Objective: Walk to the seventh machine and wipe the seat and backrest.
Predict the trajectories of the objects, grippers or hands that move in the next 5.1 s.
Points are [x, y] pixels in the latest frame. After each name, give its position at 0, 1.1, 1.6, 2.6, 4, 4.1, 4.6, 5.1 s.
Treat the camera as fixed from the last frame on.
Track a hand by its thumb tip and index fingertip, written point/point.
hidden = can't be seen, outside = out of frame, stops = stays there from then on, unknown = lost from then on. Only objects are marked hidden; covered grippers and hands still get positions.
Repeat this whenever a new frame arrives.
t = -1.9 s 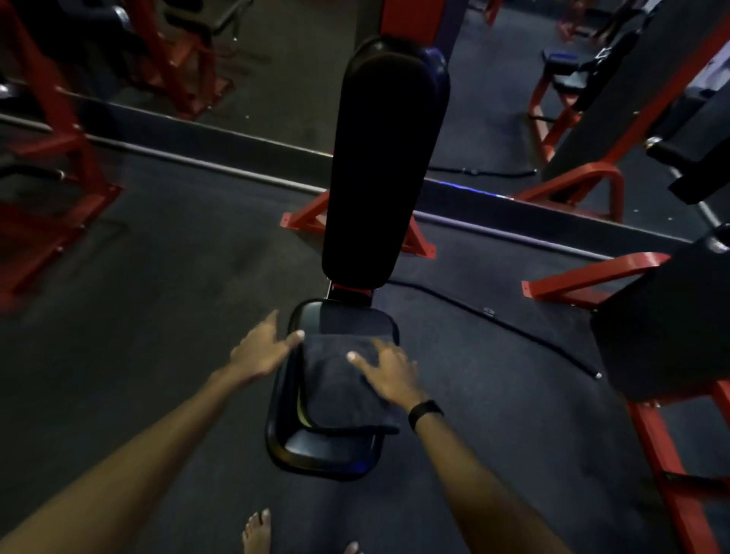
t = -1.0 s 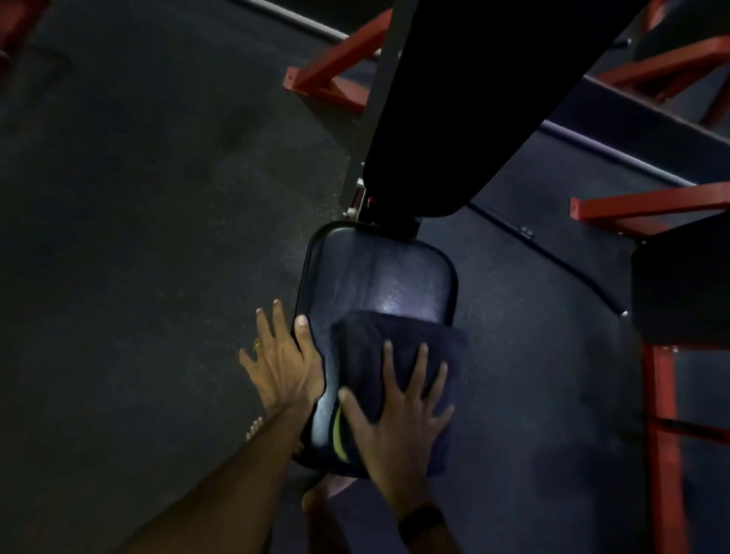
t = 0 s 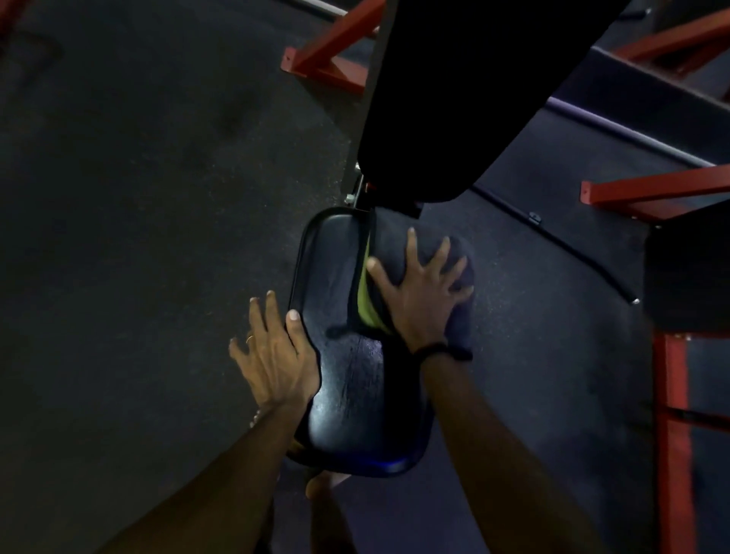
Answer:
gray and green cleaning cloth: [415, 283] [333, 245] [325, 422] [399, 356] [352, 425] [338, 417] [336, 237] [351, 235]
left hand: [290, 311]/[269, 296] [270, 315]/[248, 284] [222, 320]/[205, 288] [318, 322]/[301, 294] [244, 347]/[237, 310] [222, 335]/[218, 302] [230, 308]/[222, 272] [314, 316]/[296, 283]
right hand: [371, 262]/[412, 234] [268, 264]/[292, 252] [282, 481]/[267, 438] [384, 341]/[432, 314] [295, 461]/[293, 414] [266, 445]/[272, 389] [285, 226]/[305, 206] [307, 212]/[331, 197]

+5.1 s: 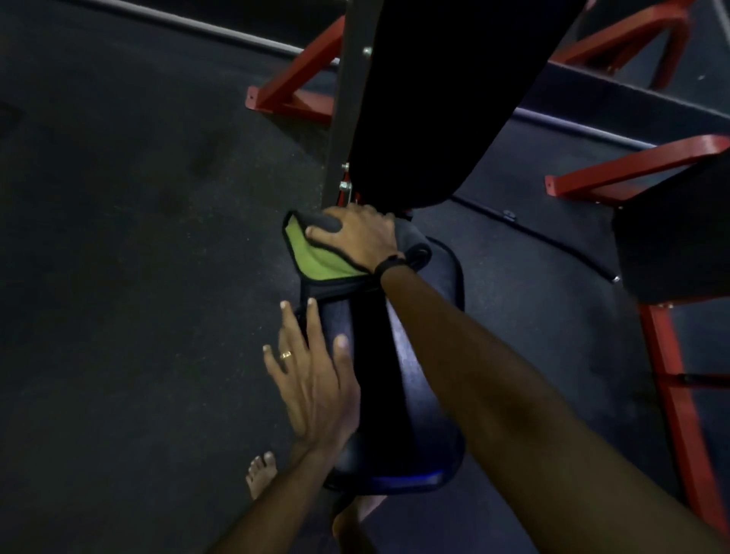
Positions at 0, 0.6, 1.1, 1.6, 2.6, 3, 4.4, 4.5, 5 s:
gray and green cleaning cloth: [351, 251] [430, 380] [433, 274] [430, 314] [435, 324] [374, 260] [341, 396] [369, 448] [342, 415]
left hand: [334, 334]/[308, 305] [342, 329]/[315, 304] [339, 328]/[313, 305] [336, 331]/[308, 301] [242, 336]/[225, 304] [274, 334]/[250, 308] [257, 357]/[258, 338] [240, 360]/[250, 342] [281, 382]/[281, 378]
right hand: [307, 234]/[326, 217] [417, 381]/[445, 355] [425, 254]/[441, 252] [420, 291]/[438, 285] [433, 303]/[456, 297] [351, 244]/[371, 231] [307, 398]/[323, 368] [344, 441]/[358, 416] [299, 428]/[325, 378]

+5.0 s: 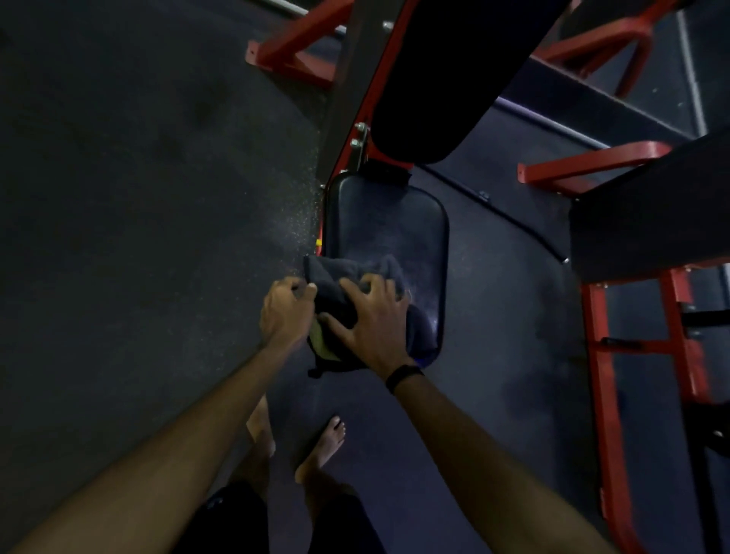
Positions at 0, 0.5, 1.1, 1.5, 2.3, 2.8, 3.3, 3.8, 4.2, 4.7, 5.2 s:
gray and green cleaning cloth: [356, 311] [386, 316] [406, 332] [411, 364] hidden hidden hidden hidden hidden hidden hidden
left hand: [310, 284]/[306, 285] [389, 275]/[374, 242] [400, 308]/[352, 279] [375, 337]/[341, 249] unknown
right hand: [326, 315]/[345, 283] [382, 313]/[399, 284] [415, 312]/[425, 291] [387, 343]/[383, 321] unknown

